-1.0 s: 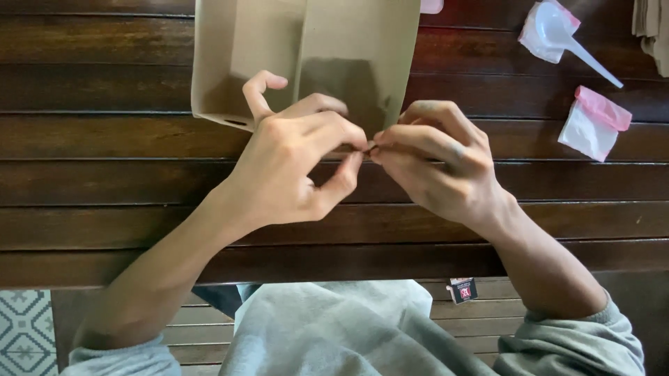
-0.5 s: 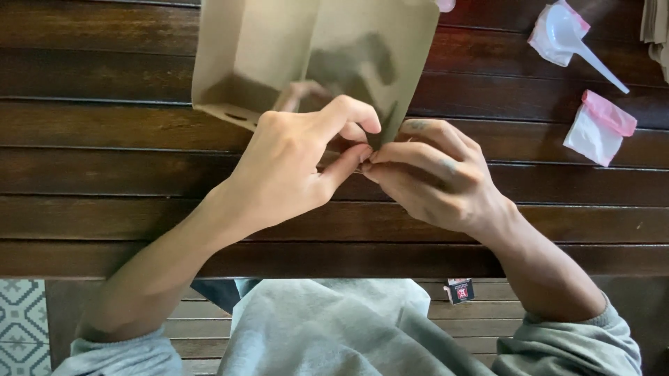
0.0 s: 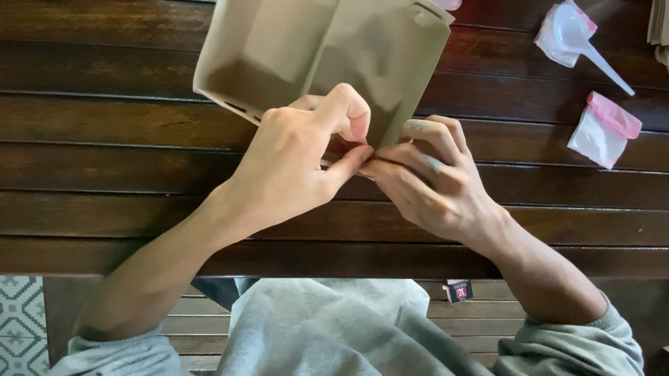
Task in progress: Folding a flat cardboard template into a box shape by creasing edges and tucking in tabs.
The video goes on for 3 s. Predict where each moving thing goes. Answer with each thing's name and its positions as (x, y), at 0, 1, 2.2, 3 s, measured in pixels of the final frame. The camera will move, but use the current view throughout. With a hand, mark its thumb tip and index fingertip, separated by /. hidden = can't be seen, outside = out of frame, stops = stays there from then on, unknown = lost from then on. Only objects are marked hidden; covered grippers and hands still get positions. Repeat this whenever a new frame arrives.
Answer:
brown cardboard clamshell box: (317, 65) (316, 53) (306, 83) (358, 77)
left hand: (366, 149)/(354, 132) (354, 146)/(370, 132) (375, 182)/(369, 160) (294, 83)/(268, 79)
right hand: (366, 165)/(369, 164) (377, 147)/(377, 145) (394, 143)/(393, 163) (446, 86)/(456, 46)

